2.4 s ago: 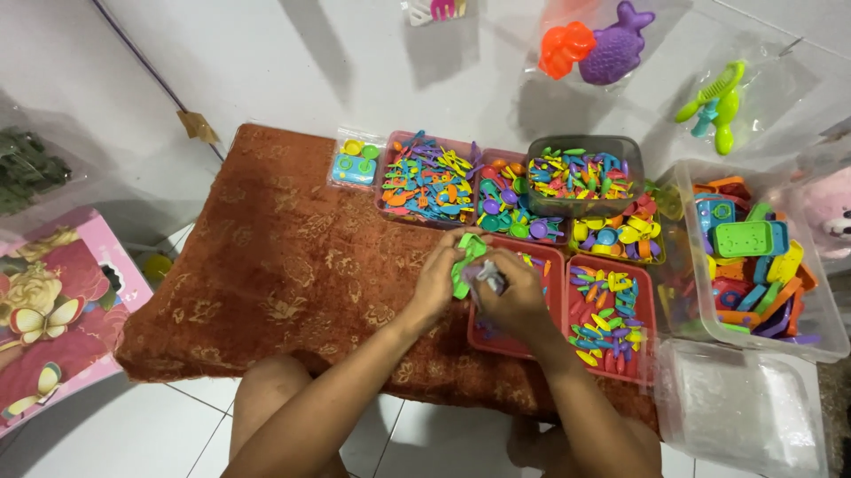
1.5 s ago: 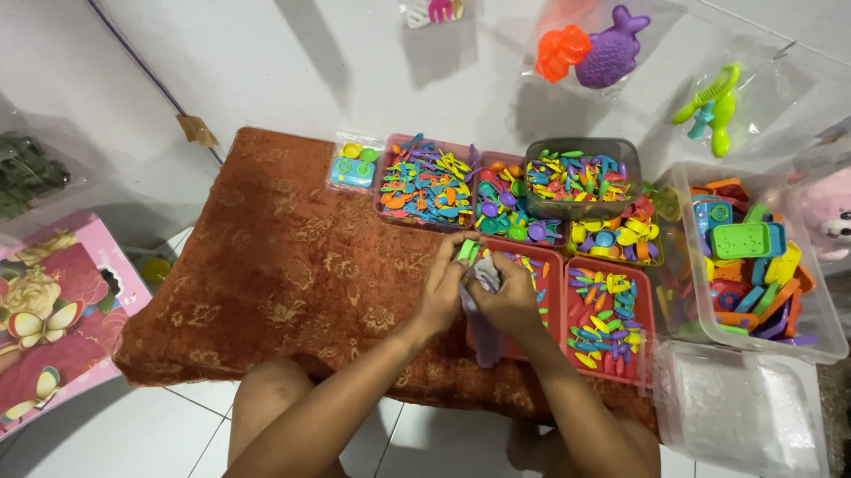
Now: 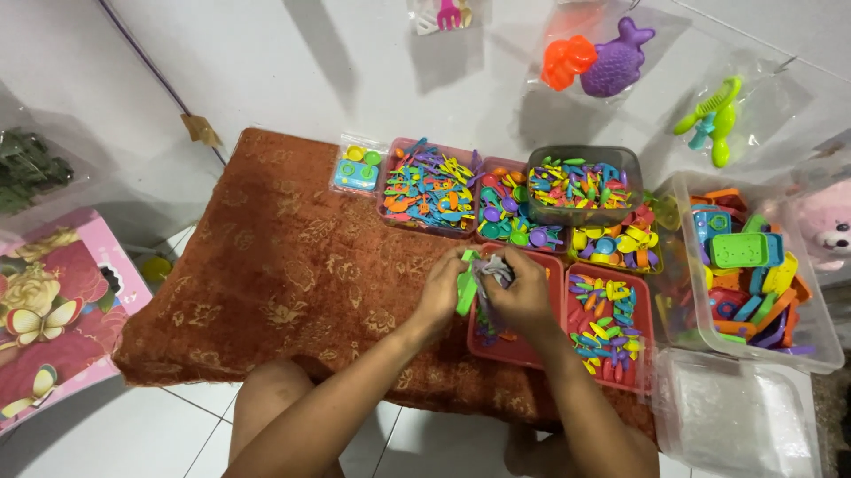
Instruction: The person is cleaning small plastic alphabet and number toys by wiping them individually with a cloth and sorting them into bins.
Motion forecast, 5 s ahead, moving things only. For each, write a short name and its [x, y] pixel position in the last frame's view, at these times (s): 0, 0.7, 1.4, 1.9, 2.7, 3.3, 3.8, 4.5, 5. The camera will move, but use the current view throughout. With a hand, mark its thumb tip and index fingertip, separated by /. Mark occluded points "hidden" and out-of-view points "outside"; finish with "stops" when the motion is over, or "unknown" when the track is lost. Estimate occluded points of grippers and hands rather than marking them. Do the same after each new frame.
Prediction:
green toy stove: [467, 283] [466, 277] [469, 282] [468, 271] [459, 271] [462, 288] [455, 349] [447, 376] [446, 390]
purple and white wiping cloth: [491, 280] [496, 272] [493, 278] [484, 280] [475, 284] [490, 300] [485, 380] [469, 417] [465, 425]
left hand: [467, 263]/[483, 247] [462, 263]/[474, 242] [470, 260]/[479, 270] [471, 267]/[487, 250] [459, 252]/[474, 248] [464, 266]/[470, 241] [451, 336]/[458, 296] [437, 363]/[448, 323] [433, 381]/[441, 344]
right hand: [485, 278]/[485, 264] [496, 271]/[485, 259] [484, 272]/[483, 259] [475, 275]/[479, 264] [463, 284]/[458, 278] [480, 301]/[479, 287] [470, 366]/[476, 352] [454, 403]/[455, 390] [451, 418]/[450, 408]

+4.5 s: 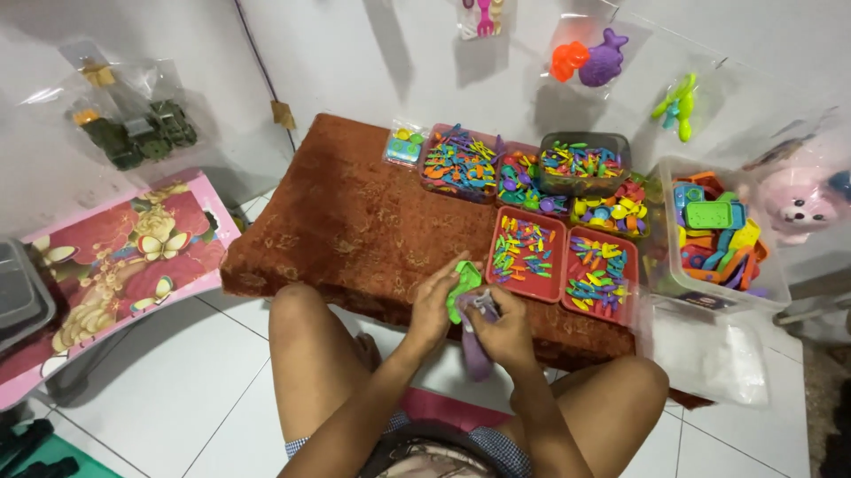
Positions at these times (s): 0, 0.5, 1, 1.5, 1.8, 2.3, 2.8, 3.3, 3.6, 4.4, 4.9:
green toy stove: [461, 288] [459, 303] [454, 315] [460, 312] [455, 336] [447, 333] [456, 341] [473, 334] [466, 340] [452, 345] [450, 349]
purple and white wiping cloth: [476, 323] [473, 325] [466, 336] [477, 328] [479, 328] [470, 324] [479, 334] [490, 339] [485, 336] [471, 341] [465, 342]
left hand: [455, 275]/[464, 251] [450, 293]/[458, 270] [448, 301]/[457, 279] [459, 324]/[466, 293] [451, 327]/[459, 299] [446, 323]/[453, 296] [457, 328]/[465, 305] [481, 361]/[474, 305] [472, 340]/[473, 308] [441, 305]/[472, 319] [443, 312]/[468, 319]
right hand: [465, 313]/[467, 301] [462, 322]/[462, 310] [454, 333]/[454, 322] [466, 325]/[468, 315] [466, 330]/[469, 318] [460, 325]/[459, 315] [469, 340]/[471, 328] [480, 339]/[482, 326] [475, 336]/[476, 325] [466, 340]/[460, 331] [457, 339]/[452, 332]

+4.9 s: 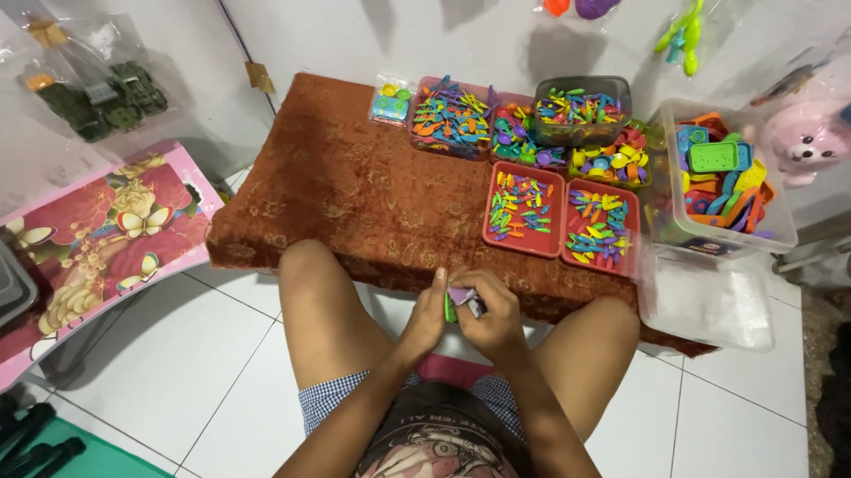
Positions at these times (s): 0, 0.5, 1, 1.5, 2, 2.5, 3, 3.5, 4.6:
green toy stove: [451, 308] [448, 288] [439, 293] [442, 302] [445, 298] [442, 298] [446, 301] [446, 218] [446, 200]
purple and white wiping cloth: [465, 299] [462, 312] [461, 304] [458, 311] [465, 304] [471, 308] [469, 311] [508, 318] [501, 269]
left hand: [442, 270]/[469, 277] [436, 272]/[458, 264] [422, 274]/[452, 260] [430, 276]/[459, 267] [433, 282]/[457, 264] [421, 279]/[449, 266] [438, 287]/[448, 261] [464, 233]/[436, 196] [467, 273]/[481, 280]
right hand: [457, 296]/[451, 289] [447, 307]/[449, 302] [450, 301]/[448, 296] [443, 305]/[440, 300] [452, 306]/[454, 293] [456, 304]/[460, 290] [467, 292]/[491, 268] [516, 299]/[516, 299] [536, 270]/[536, 284]

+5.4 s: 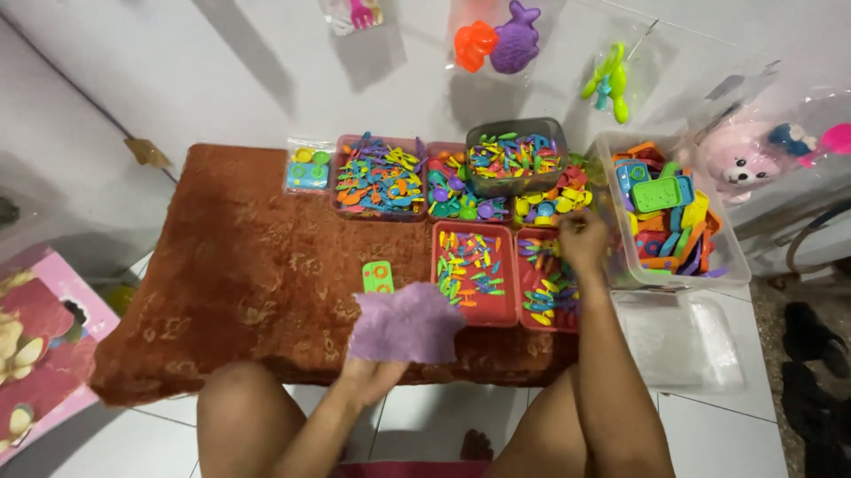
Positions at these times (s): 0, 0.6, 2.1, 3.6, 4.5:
purple and white wiping cloth: [406, 324] [409, 289] [405, 222] [403, 210] [412, 196]
left hand: [393, 323]/[409, 325] [400, 288]/[411, 286] [395, 220]/[396, 200] [394, 197]/[405, 191] [398, 190]/[407, 192]
right hand: [567, 220]/[563, 218] [541, 225]/[547, 214] [411, 218]/[411, 212] [398, 211]/[411, 207] [403, 235]/[408, 208]

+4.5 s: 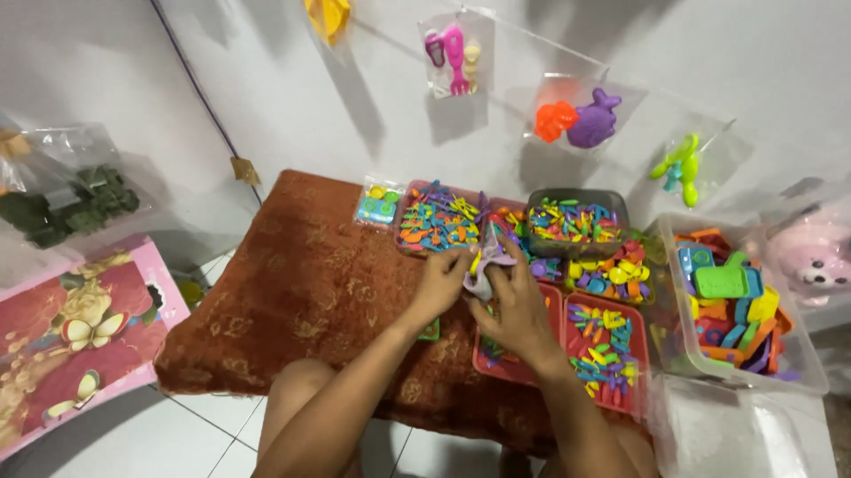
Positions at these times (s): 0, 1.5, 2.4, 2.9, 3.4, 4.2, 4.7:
purple and white wiping cloth: [487, 263] [503, 272] [486, 266] [504, 253] [506, 256] stops
small yellow toy cup: [476, 262] hidden hidden [487, 256] [471, 244] [495, 274] hidden
left hand: [472, 255]/[479, 258] [492, 290]/[504, 261] [465, 266]/[473, 265] [486, 272]/[486, 249] [472, 253]/[464, 232] [498, 286]/[508, 259] [496, 288]/[500, 263]
right hand: [473, 299]/[483, 275] [507, 261]/[507, 286] [487, 266]/[489, 274] [499, 271]/[494, 272] [514, 264]/[510, 252] [504, 262]/[500, 265] [503, 263]/[496, 270]

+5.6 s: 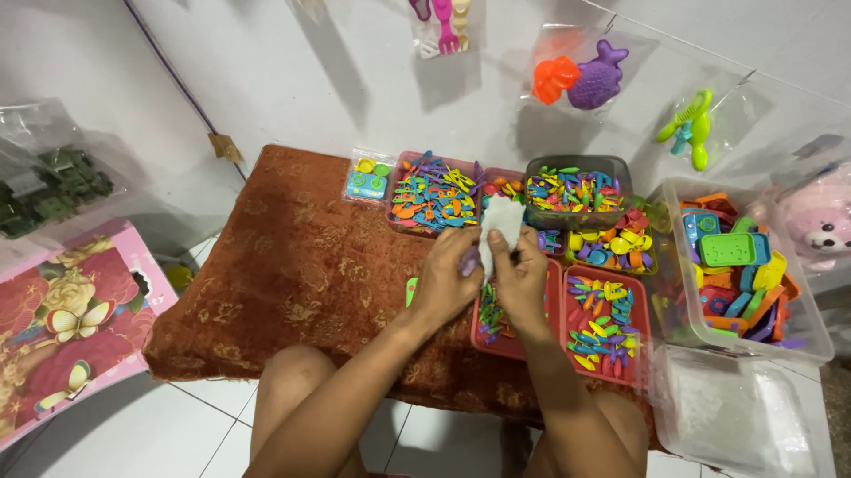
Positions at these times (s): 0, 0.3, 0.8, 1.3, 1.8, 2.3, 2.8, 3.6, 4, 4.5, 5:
purple and white wiping cloth: [499, 231] [495, 233] [496, 235] [502, 233] [503, 233] [492, 240] [488, 243] [495, 253] [498, 242] [496, 244] [491, 257]
right hand: [490, 233]/[487, 252] [485, 240]/[484, 252] [477, 242]/[481, 249] [492, 236]/[492, 249] [495, 235]/[494, 248] [481, 241]/[484, 241] [482, 244]/[478, 248] [496, 237]/[487, 258] [481, 245]/[486, 252] [479, 249]/[482, 253] [484, 255]/[483, 244]

